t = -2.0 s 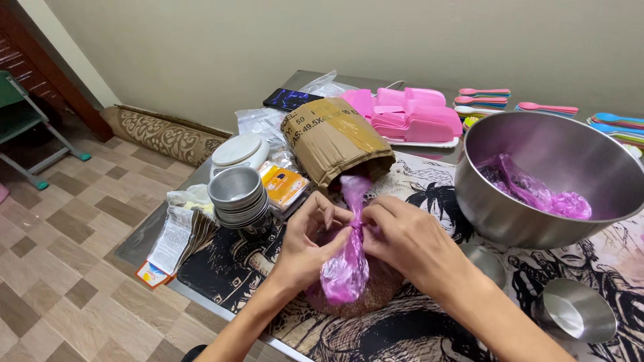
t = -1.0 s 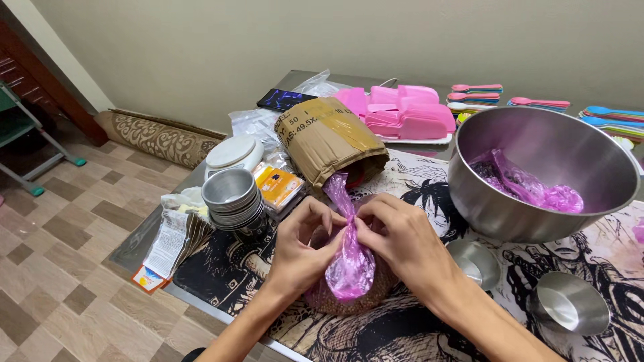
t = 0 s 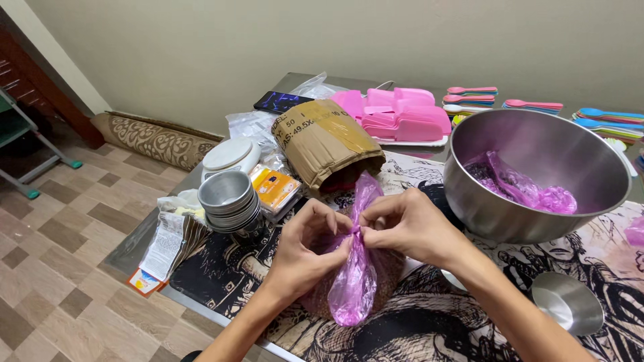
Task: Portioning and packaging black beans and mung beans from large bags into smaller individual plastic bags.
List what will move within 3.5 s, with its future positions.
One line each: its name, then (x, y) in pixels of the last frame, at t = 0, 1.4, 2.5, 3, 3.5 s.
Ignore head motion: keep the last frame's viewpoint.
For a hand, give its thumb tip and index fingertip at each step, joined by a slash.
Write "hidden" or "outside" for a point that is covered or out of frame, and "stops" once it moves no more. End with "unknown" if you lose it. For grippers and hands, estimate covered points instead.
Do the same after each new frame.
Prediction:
large pink bag of mung beans: (354, 279) (346, 273) (347, 275) (344, 266) (347, 276)
left hand: (355, 240)/(333, 231) (344, 228)/(329, 226) (347, 231)/(352, 220) (339, 233)/(343, 236) (345, 255)/(350, 245)
right hand: (359, 235)/(365, 240) (355, 239)/(369, 245) (349, 240)/(361, 236) (377, 245)/(373, 249) (355, 248)/(360, 249)

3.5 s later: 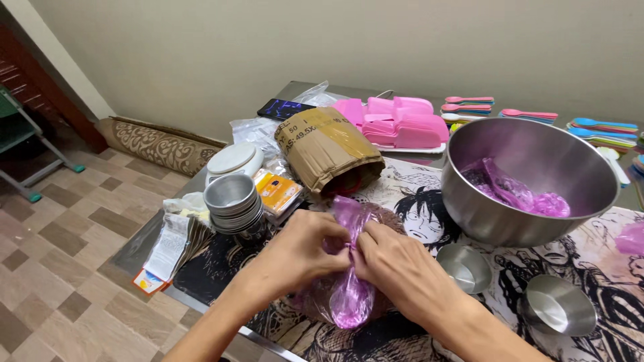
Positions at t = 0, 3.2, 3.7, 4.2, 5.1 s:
large pink bag of mung beans: (349, 277) hidden hidden (372, 224) (358, 275)

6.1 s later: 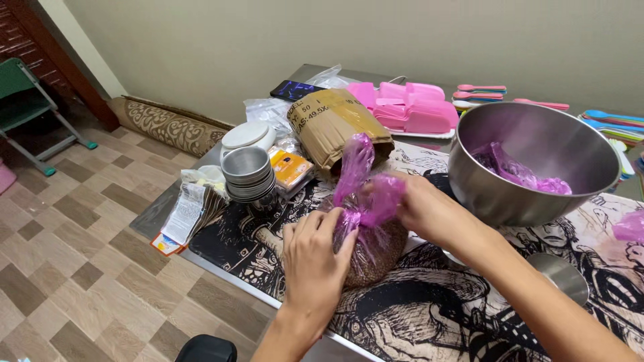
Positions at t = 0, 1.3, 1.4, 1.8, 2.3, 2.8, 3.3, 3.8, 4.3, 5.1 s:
large pink bag of mung beans: (367, 244) (354, 237) (355, 235) (359, 235) (358, 233) (358, 233) (358, 233) (358, 233) (358, 233) (362, 239)
left hand: (358, 233)/(345, 210) (335, 208)/(333, 196) (332, 207)/(333, 197) (340, 210)/(338, 200) (391, 265)/(387, 247) (413, 270)/(405, 271) (396, 266)/(405, 266) (426, 264)/(422, 263) (459, 287)/(459, 283) (361, 196)/(361, 196)
right hand: (394, 204)/(374, 204) (392, 199)/(391, 189) (395, 244)/(394, 223) outside/(402, 318) outside/(445, 320) (445, 356)/(444, 340) (430, 349)/(431, 335) (408, 327)/(414, 321) (456, 277)/(446, 271) (418, 170)/(397, 194)

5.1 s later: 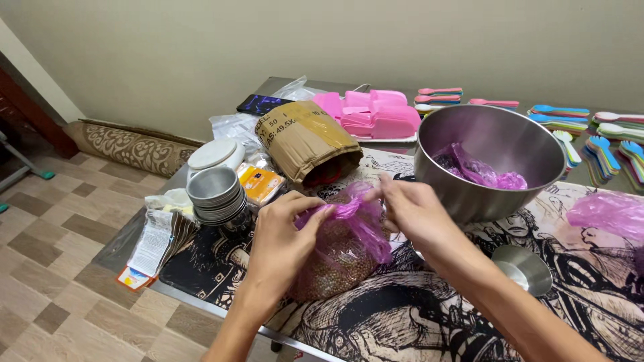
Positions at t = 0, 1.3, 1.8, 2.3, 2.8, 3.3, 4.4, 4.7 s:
large pink bag of mung beans: (335, 251) (321, 246) (295, 263) (308, 242) (306, 238) (314, 235) (321, 257) (328, 253)
small steel measuring cup: (427, 247) (427, 247) (427, 247) (427, 247) (427, 247) (427, 247) (427, 247) (437, 258)
left hand: (332, 208)/(332, 207) (286, 207)/(284, 193) (259, 235)/(269, 229) (258, 260)/(251, 214) (180, 185)/(212, 170) (189, 200)/(159, 159) (367, 334)/(381, 256) (377, 332)/(400, 246)
right hand: (384, 177)/(367, 202) (376, 161)/(370, 156) (315, 212)/(311, 211) (291, 248)/(293, 253) (341, 210)/(348, 213) (355, 233)/(351, 198) (416, 269)/(417, 223) (430, 281)/(420, 226)

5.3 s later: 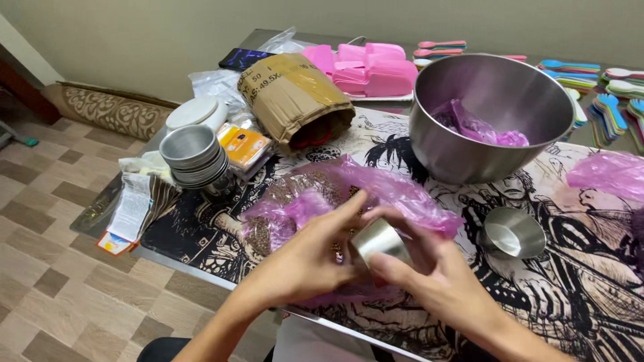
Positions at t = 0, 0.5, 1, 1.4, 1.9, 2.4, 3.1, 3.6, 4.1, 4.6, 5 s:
large pink bag of mung beans: (332, 216) (331, 228) (342, 220) (355, 209) (326, 204) (319, 195) (355, 187) stops
small steel measuring cup: (380, 244) (373, 258) (358, 212) stops
small knotted pink bag of dark beans: (476, 126) (476, 126) (476, 126) (476, 126) (467, 134) (502, 109) (514, 52) (498, 80) (492, 47) (489, 52) (514, 61)
left hand: (368, 286)/(380, 211) (346, 323)/(352, 300) (366, 283)/(361, 246) (396, 293)/(377, 203) (387, 239)/(382, 174) (380, 227)/(370, 171) (489, 39)/(476, 3) (496, 57)/(488, 60) outside (479, 12)/(478, 13) (532, 31)/(528, 14)
right hand: (366, 279)/(356, 230) (354, 289)/(353, 229) (422, 265)/(412, 232) (479, 122)/(470, 124) (457, 158)/(469, 142) (489, 92)/(502, 98) (535, 4)/(525, 1) (535, 58)/(499, 42) (552, 34)/(527, 8) (559, 5)/(542, 10) outside

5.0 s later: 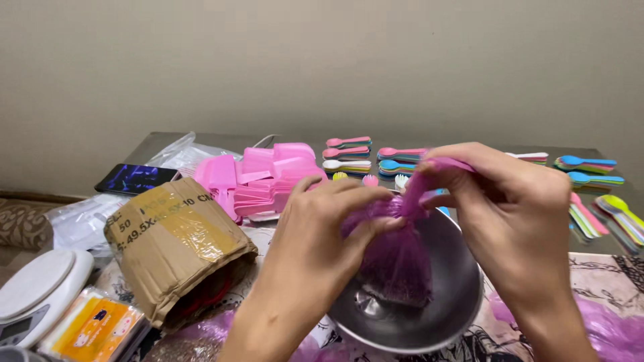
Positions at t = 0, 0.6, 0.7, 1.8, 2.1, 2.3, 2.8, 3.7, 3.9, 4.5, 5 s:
small knotted pink bag of dark beans: (394, 251) (358, 268) (359, 271) (385, 289) (392, 290) (383, 286) (386, 303) (398, 287) (392, 293) (384, 271) (402, 292)
left hand: (404, 221)/(397, 194) (383, 201)/(386, 195) (381, 199)/(382, 194) (382, 225)/(379, 171) (393, 222)/(384, 164) (389, 216)/(386, 160) (384, 213)/(396, 177) (391, 212)/(398, 201) (395, 209)/(400, 201) (374, 200)/(382, 157) (413, 226)/(411, 154)
right hand: (432, 157)/(414, 172) (402, 218)/(395, 215) (395, 214)/(386, 211) (393, 208)/(392, 200) (393, 204)/(397, 206) (395, 208)/(392, 196) (396, 213)/(396, 203) (395, 202)/(400, 183) (400, 212)/(396, 196) (392, 200)/(398, 186) (415, 196)/(417, 196)

